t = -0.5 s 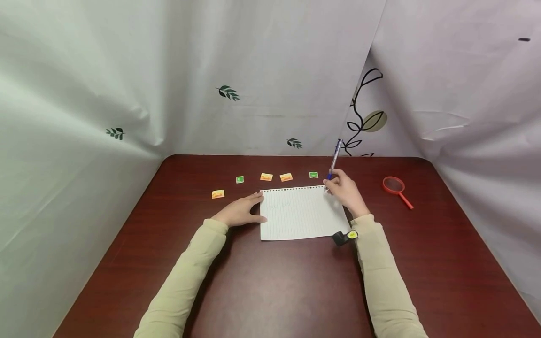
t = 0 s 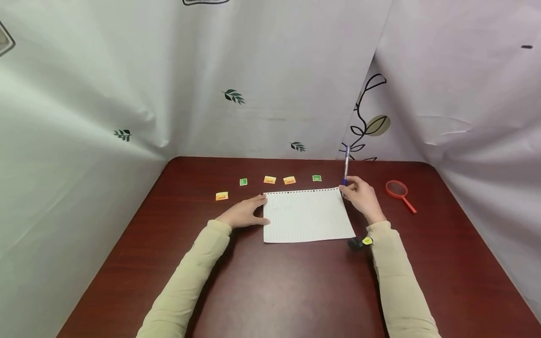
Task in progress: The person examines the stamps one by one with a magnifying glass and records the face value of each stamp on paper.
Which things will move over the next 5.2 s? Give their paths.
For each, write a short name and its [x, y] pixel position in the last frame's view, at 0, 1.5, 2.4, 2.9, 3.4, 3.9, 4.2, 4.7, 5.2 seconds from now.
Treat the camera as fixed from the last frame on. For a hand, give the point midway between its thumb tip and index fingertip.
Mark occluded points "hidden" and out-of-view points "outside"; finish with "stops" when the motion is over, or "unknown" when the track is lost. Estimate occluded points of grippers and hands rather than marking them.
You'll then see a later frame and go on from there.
blue ballpoint pen: [346, 170] [357, 198] [355, 199] [348, 200] stops
red magnifying glass: [402, 195] [402, 195] [402, 195] [402, 195] [402, 195] [401, 196] [401, 196] [396, 192] [372, 170]
right hand: [342, 182] [358, 209] [363, 209] [399, 198] [418, 201] [414, 208] [412, 210] [407, 204] [380, 182]

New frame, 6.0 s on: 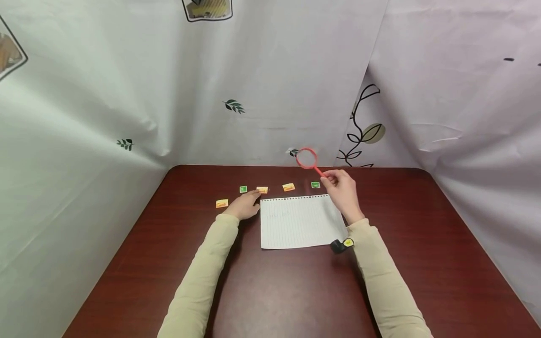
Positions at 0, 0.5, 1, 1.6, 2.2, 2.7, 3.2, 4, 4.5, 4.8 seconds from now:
red magnifying glass: [314, 166] [290, 173] [279, 183] [275, 190] [274, 193] [274, 194] [275, 193] [275, 190] [307, 178] [326, 176]
right hand: [321, 177] [296, 183] [285, 193] [283, 198] [282, 200] [282, 200] [283, 201] [283, 197] [315, 186] [336, 183]

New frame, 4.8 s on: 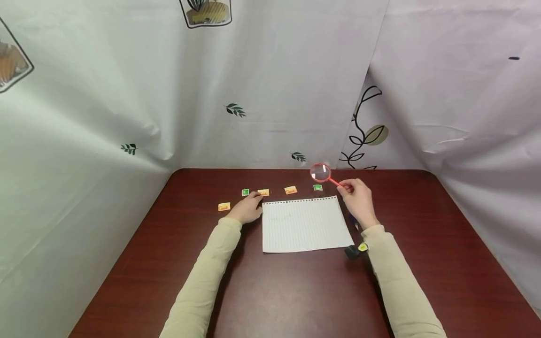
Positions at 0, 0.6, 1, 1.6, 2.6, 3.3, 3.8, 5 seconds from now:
red magnifying glass: [328, 178] [366, 185] [380, 193] [389, 205] stops
left hand: [258, 202] [258, 202] [258, 202] [257, 202] [257, 202] [259, 202] [264, 207] [267, 222]
right hand: [338, 186] [377, 193] [393, 204] [402, 217] [400, 221] [401, 215] [380, 210] [352, 223]

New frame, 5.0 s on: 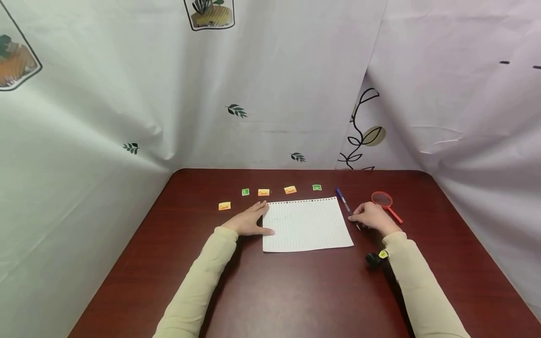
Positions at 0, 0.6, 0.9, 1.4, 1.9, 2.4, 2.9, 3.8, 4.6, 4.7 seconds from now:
blue ballpoint pen: [348, 209] [351, 211] [353, 208] [351, 195] [345, 189] [337, 190] [328, 194] [321, 199] [315, 201] [315, 200]
right hand: [351, 222] [355, 224] [355, 220] [349, 208] [336, 201] [326, 199] [315, 203] [305, 208] stops

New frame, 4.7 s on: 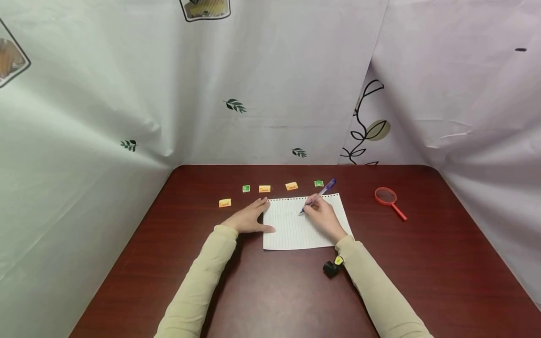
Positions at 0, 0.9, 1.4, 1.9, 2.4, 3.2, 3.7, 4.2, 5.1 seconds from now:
blue ballpoint pen: [317, 197] [322, 195] [320, 196] [324, 196] [324, 196] [324, 196] [328, 194] stops
right hand: [303, 208] [305, 205] [306, 207] [309, 205] [309, 205] [308, 205] [312, 202] stops

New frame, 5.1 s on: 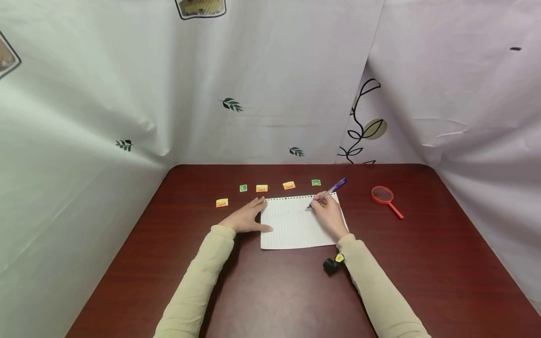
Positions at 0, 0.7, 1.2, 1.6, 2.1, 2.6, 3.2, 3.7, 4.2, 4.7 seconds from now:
blue ballpoint pen: [325, 194] [324, 196] [325, 195] [327, 195] [328, 193] [328, 193] [329, 193] [329, 193] [337, 186] [347, 184]
right hand: [311, 202] [310, 205] [311, 204] [314, 202] [313, 201] [313, 202] [315, 199] [315, 197] [324, 188] [337, 191]

